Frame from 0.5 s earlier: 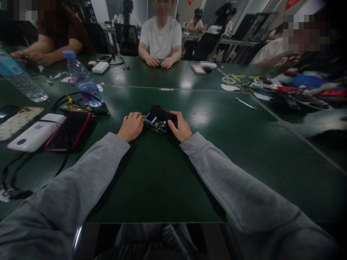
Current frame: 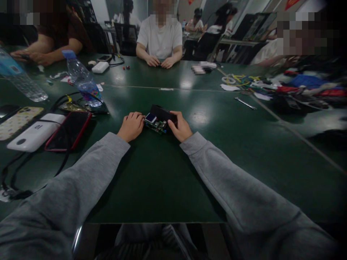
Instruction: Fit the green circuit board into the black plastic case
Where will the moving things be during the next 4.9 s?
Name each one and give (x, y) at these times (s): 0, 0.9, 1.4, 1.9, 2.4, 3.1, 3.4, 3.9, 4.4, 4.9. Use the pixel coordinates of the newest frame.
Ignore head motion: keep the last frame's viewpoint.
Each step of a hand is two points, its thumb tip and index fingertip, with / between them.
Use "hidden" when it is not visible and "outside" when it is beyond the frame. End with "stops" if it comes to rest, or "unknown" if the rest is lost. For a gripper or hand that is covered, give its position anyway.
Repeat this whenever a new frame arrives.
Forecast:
black plastic case: (164, 115) (165, 115) (165, 110) (157, 122) (163, 120) (162, 122) (163, 122) (162, 123) (162, 123) (165, 128)
left hand: (144, 120)/(145, 118) (144, 120)/(145, 118) (138, 113)/(143, 113) (143, 113)/(149, 110) (144, 118)/(149, 111) (144, 122)/(146, 116) (142, 123)/(145, 117) (140, 125)/(144, 118) (139, 124)/(142, 118) (137, 128)/(140, 121)
right hand: (168, 121)/(170, 113) (168, 121)/(172, 114) (171, 122)/(177, 110) (163, 131)/(165, 117) (168, 128)/(168, 116) (166, 129)/(167, 115) (166, 129)/(166, 115) (166, 131)/(166, 116) (167, 131)/(167, 117) (169, 137)/(170, 121)

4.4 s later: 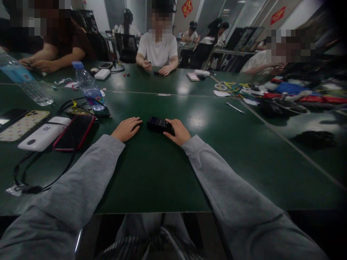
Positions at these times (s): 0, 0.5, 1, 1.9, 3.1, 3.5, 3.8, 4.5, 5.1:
black plastic case: (160, 126) (163, 130) (164, 131) (165, 126) (176, 122) (172, 123) (170, 125) (171, 130) (162, 139)
left hand: (139, 127)/(142, 121) (137, 130)/(140, 124) (138, 130)/(140, 124) (137, 130)/(140, 124) (138, 130)/(140, 124) (136, 129)/(141, 123) (137, 134)/(146, 129) (134, 137)/(138, 130) (135, 137)/(138, 131)
right hand: (164, 133)/(164, 120) (166, 138)/(167, 124) (167, 139)/(168, 123) (170, 134)/(174, 120) (180, 129)/(182, 117) (176, 130)/(177, 119) (175, 134)/(174, 122) (175, 137)/(177, 124) (164, 148)/(166, 133)

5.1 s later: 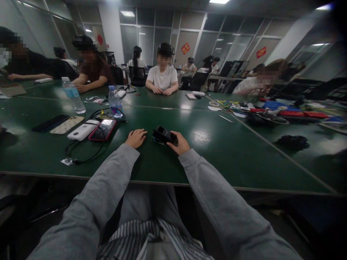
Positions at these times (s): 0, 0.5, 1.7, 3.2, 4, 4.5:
black plastic case: (165, 136) (161, 138) (159, 133) (159, 135) (162, 129) (172, 129)
right hand: (167, 143)/(169, 132) (165, 144)/(164, 133) (163, 140)/(162, 128) (162, 141)/(162, 130) (164, 135)/(167, 125) (174, 134)/(177, 125)

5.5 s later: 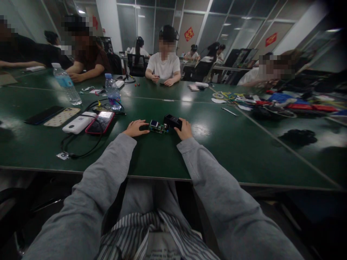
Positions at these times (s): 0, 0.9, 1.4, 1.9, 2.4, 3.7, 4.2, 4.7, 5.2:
black plastic case: (173, 122) (173, 122) (173, 121) (162, 123) (159, 126) stops
left hand: (149, 131)/(148, 124) (148, 128)/(148, 124) (145, 126)/(146, 123) (145, 126)/(146, 122) (146, 126)/(147, 121) (146, 126)/(146, 120) (146, 126)/(146, 120) (146, 127)/(146, 122) (145, 127)/(144, 116)
right hand: (176, 128)/(178, 118) (176, 128)/(178, 119) (175, 127)/(178, 117) (164, 129)/(167, 118) (163, 133)/(163, 121) stops

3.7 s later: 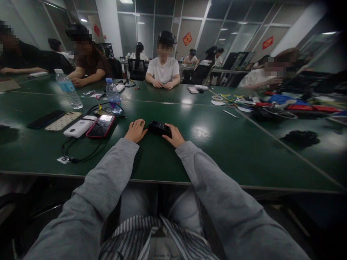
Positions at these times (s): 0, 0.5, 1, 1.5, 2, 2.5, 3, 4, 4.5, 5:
left hand: (146, 129)/(146, 123) (146, 129)/(146, 123) (146, 130)/(146, 125) (146, 130)/(145, 119) (145, 129)/(144, 115) (145, 126)/(145, 120) (145, 121)/(136, 129) (145, 123)/(140, 132) stops

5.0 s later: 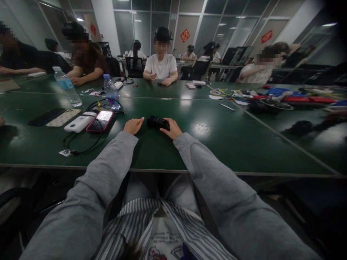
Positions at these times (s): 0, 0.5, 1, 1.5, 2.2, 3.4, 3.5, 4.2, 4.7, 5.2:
black plastic case: (158, 123) (158, 123) (158, 124) (159, 122) (172, 118) (171, 118) (171, 118) (172, 118) (171, 111) (158, 121)
right hand: (160, 130)/(162, 119) (161, 129)/(162, 119) (161, 130)/(162, 120) (162, 128)/(164, 118) (174, 122)/(178, 115) (174, 123)/(177, 116) (174, 123)/(177, 116) (173, 124)/(176, 115) (171, 118)/(178, 110) (162, 128)/(164, 118)

